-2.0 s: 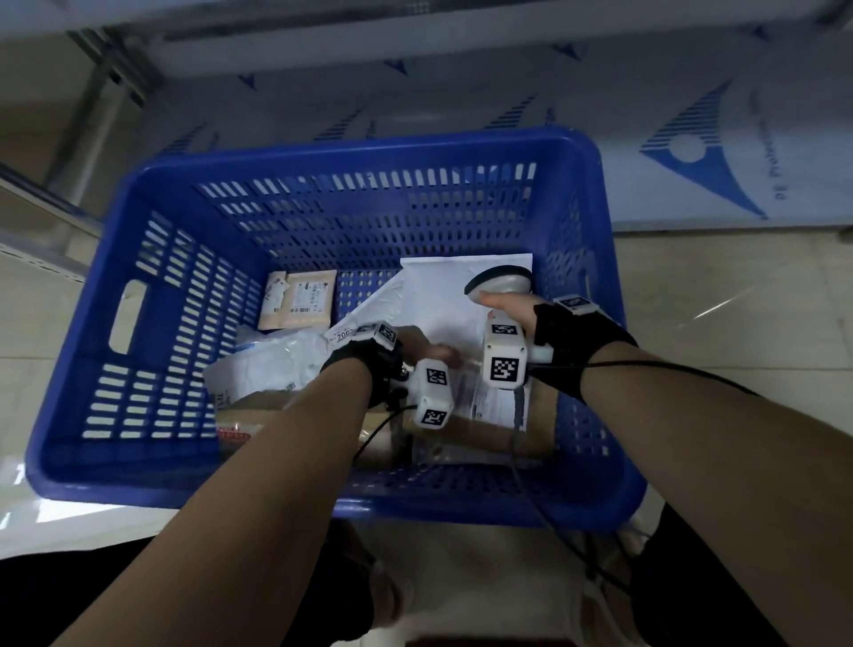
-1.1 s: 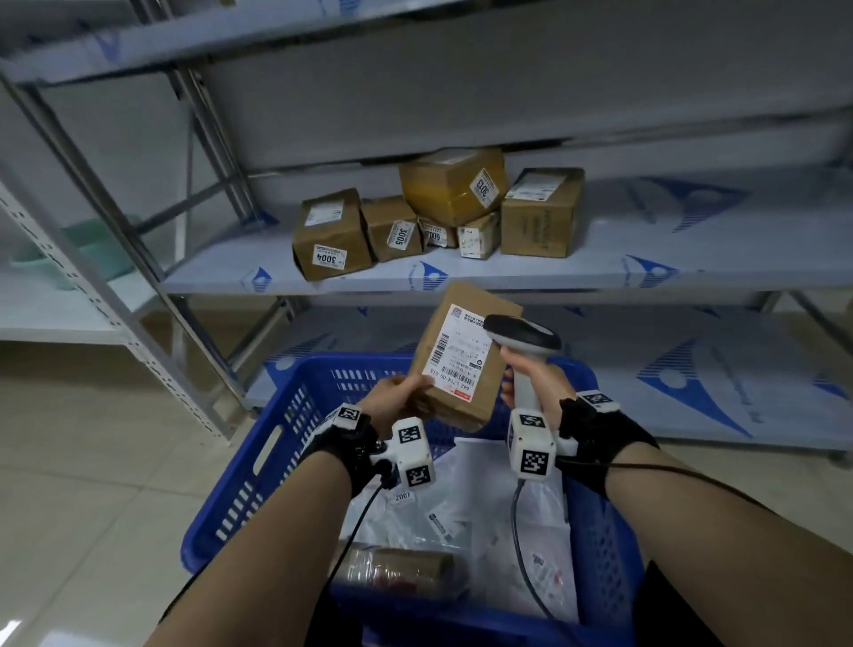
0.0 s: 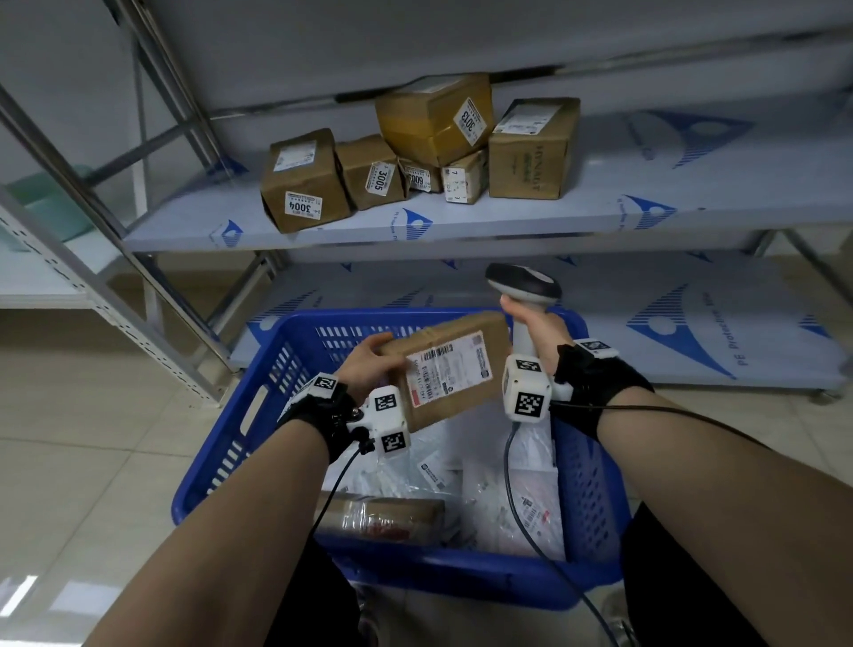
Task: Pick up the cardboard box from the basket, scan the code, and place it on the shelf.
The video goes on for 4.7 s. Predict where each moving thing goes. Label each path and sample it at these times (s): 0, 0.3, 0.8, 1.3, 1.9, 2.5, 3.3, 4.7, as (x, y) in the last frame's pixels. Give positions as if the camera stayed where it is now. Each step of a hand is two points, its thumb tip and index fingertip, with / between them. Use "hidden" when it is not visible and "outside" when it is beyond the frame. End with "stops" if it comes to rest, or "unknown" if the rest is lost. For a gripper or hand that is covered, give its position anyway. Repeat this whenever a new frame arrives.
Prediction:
brown cardboard box with white labels: (449, 368) (445, 361) (434, 339) (446, 392) (437, 384) (431, 367) (414, 354) (418, 354)
handheld barcode scanner: (522, 289) (517, 294) (506, 300) (483, 309) (482, 307) (480, 309) (467, 325) (469, 324)
left hand: (409, 367)/(394, 339) (397, 338)/(379, 333) (402, 356)/(387, 337) (412, 347)/(379, 332) (414, 333)/(397, 338) (414, 347)/(393, 330) (395, 339)/(380, 327) (399, 337)/(383, 327)
right hand: (497, 290)/(508, 307) (489, 298)/(502, 312) (485, 305)/(496, 313) (456, 318)/(464, 326) (458, 322)/(458, 329) (454, 319)/(472, 331) (454, 352)/(454, 358) (455, 352)/(459, 360)

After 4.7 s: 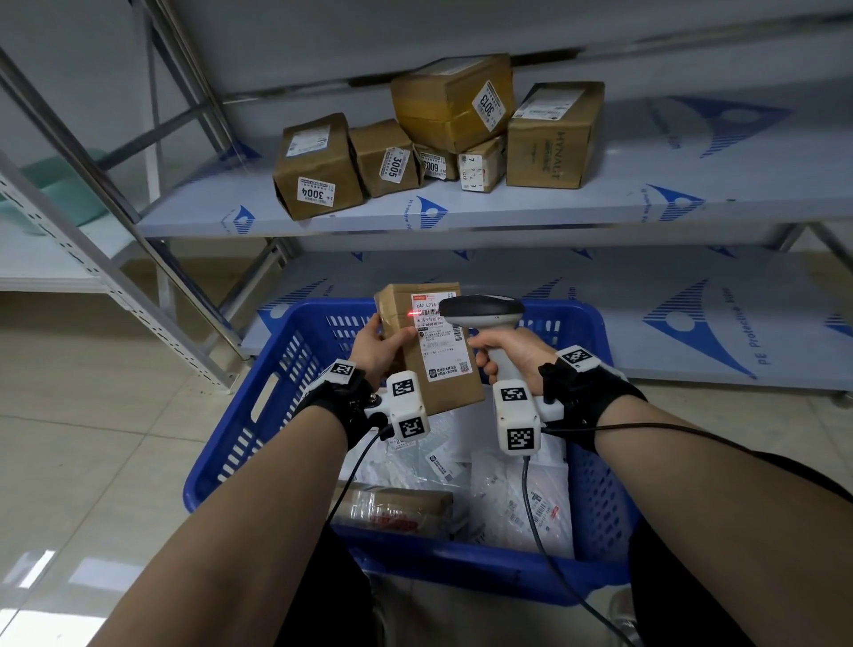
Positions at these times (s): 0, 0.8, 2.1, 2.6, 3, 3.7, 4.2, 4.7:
brown cardboard box with white labels: (431, 345) (430, 346) (434, 321) (433, 318) (432, 317) (445, 335) (450, 338) (456, 324)
handheld barcode scanner: (484, 316) (486, 315) (503, 304) (498, 305) (495, 306) (511, 298) stops
left hand: (412, 328)/(395, 317) (412, 328)/(390, 318) (415, 330)/(386, 324) (418, 341)/(406, 342) (416, 339)/(403, 342) (425, 359)/(403, 314) (418, 331)/(414, 343) (430, 353)/(425, 335)
right hand: (469, 344)/(473, 352) (470, 340)/(474, 350) (481, 317)/(480, 328) (478, 328)/(477, 336) (476, 331)/(476, 340) (484, 310)/(491, 319) (482, 311)/(496, 318) (475, 307)/(498, 323)

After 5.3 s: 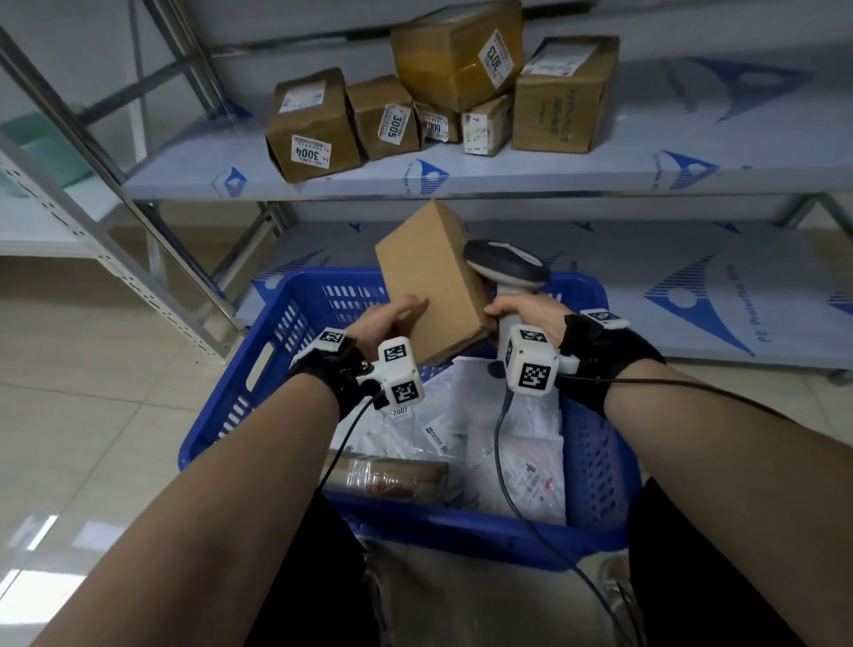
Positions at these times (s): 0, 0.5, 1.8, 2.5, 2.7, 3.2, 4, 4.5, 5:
brown cardboard box with white labels: (433, 283) (428, 278) (444, 308) (444, 300) (445, 293) (434, 279) (446, 279) (433, 276) (440, 304)
handheld barcode scanner: (508, 269) (509, 268) (528, 266) (520, 270) (518, 269) (504, 269) (514, 259) (502, 265) (500, 287)
left hand: (432, 295)/(425, 308) (421, 307)/(420, 310) (419, 331)/(417, 296) (412, 263)/(413, 270) (399, 263)/(430, 285) (429, 280)/(437, 292) (409, 275)/(421, 294) (413, 281)/(427, 300) (411, 297)/(425, 327)
right hand: (477, 309)/(483, 314) (483, 312)/(487, 316) (489, 263)/(500, 288) (482, 306)/(491, 300) (480, 303)/(485, 296) (469, 309)/(472, 292) (473, 284)/(481, 282) (462, 304)/(467, 300) (461, 307)/(470, 311)

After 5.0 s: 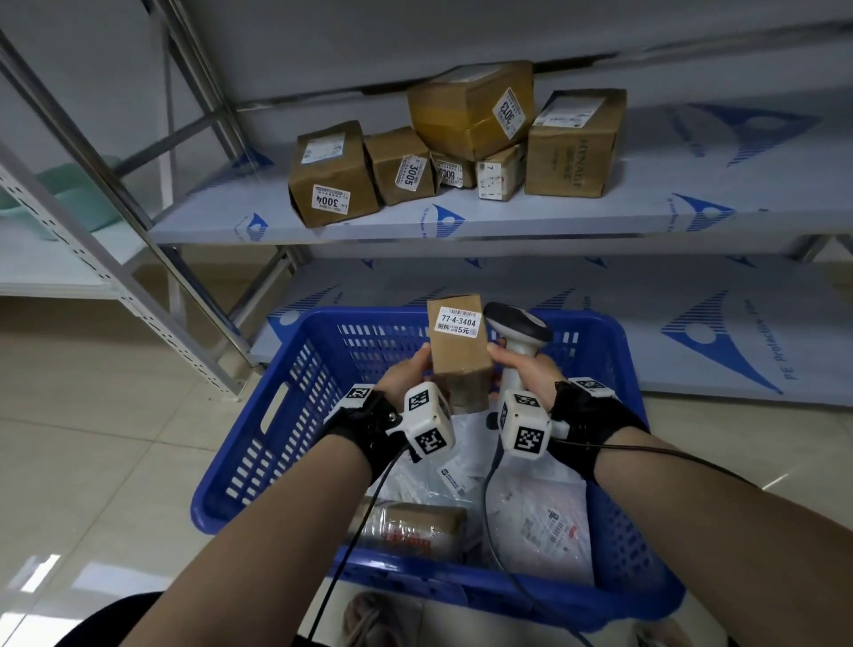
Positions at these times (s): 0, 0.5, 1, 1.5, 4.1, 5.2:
brown cardboard box with white labels: (458, 347) (447, 381) (450, 414) (426, 349) (414, 339) (376, 327)
handheld barcode scanner: (518, 330) (497, 367) (501, 404) (491, 354) (480, 332) (487, 331)
left hand: (430, 340)/(443, 370) (420, 386)/(427, 397) (437, 418)/(441, 432) (414, 377)/(431, 381) unknown
right hand: (480, 350)/(488, 353) (467, 396)/(471, 397) (473, 430)/(477, 430) (465, 384)/(468, 370) (445, 373)/(448, 360) (458, 355)/(461, 360)

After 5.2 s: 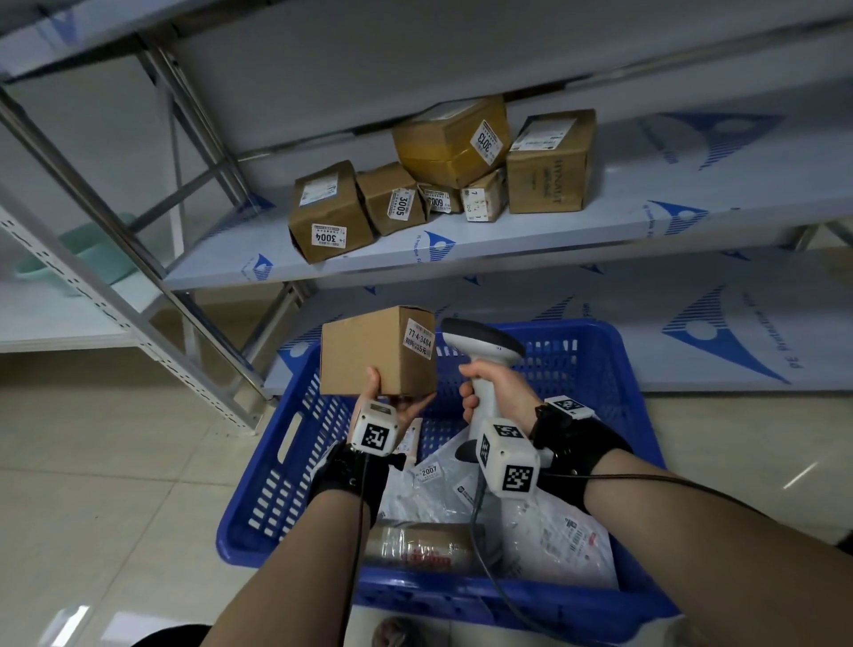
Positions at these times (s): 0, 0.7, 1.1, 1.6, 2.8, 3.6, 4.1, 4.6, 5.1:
brown cardboard box with white labels: (378, 352) (360, 282) (402, 82) outside outside outside outside outside outside
handheld barcode scanner: (482, 347) (513, 265) (627, 72) outside outside outside outside outside outside
left hand: (386, 363)/(400, 371) (385, 311)/(380, 320) (427, 159)/(385, 157) outside outside outside outside outside outside
right hand: (457, 372)/(460, 377) (481, 284)/(480, 296) (576, 98)/(580, 113) outside outside outside outside outside outside

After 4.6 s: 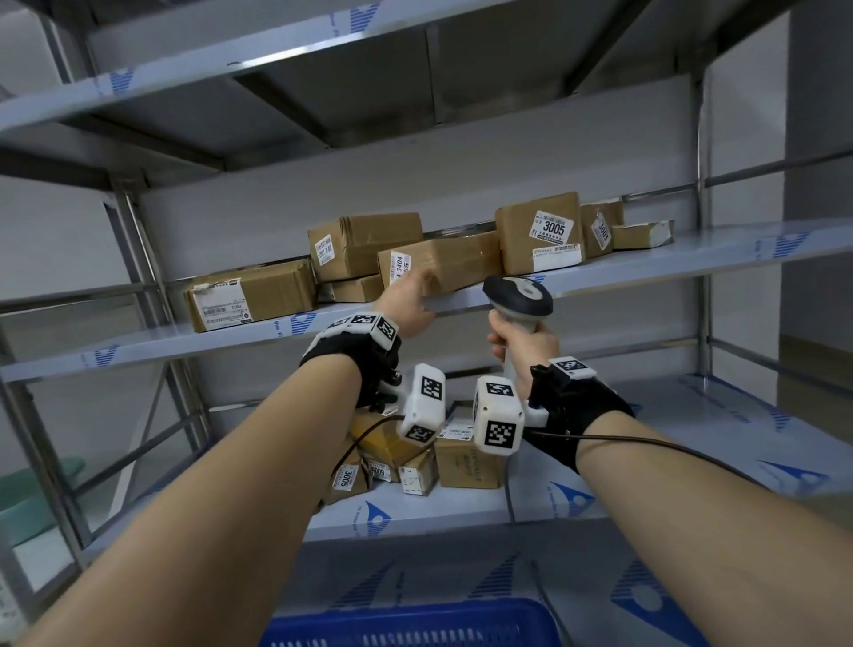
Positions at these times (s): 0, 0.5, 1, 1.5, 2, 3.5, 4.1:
handheld barcode scanner: (518, 300) (512, 332) (475, 567) outside outside (476, 612) (475, 601)
left hand: (427, 310)/(428, 272) (411, 344)/(409, 314) (379, 603)/(370, 573) outside outside (356, 642)/(317, 623) (230, 634)/outside
right hand: (488, 316)/(499, 322) (482, 346)/(492, 355) (443, 578)/(460, 608) outside outside (446, 624)/(464, 642) (443, 609)/(460, 628)

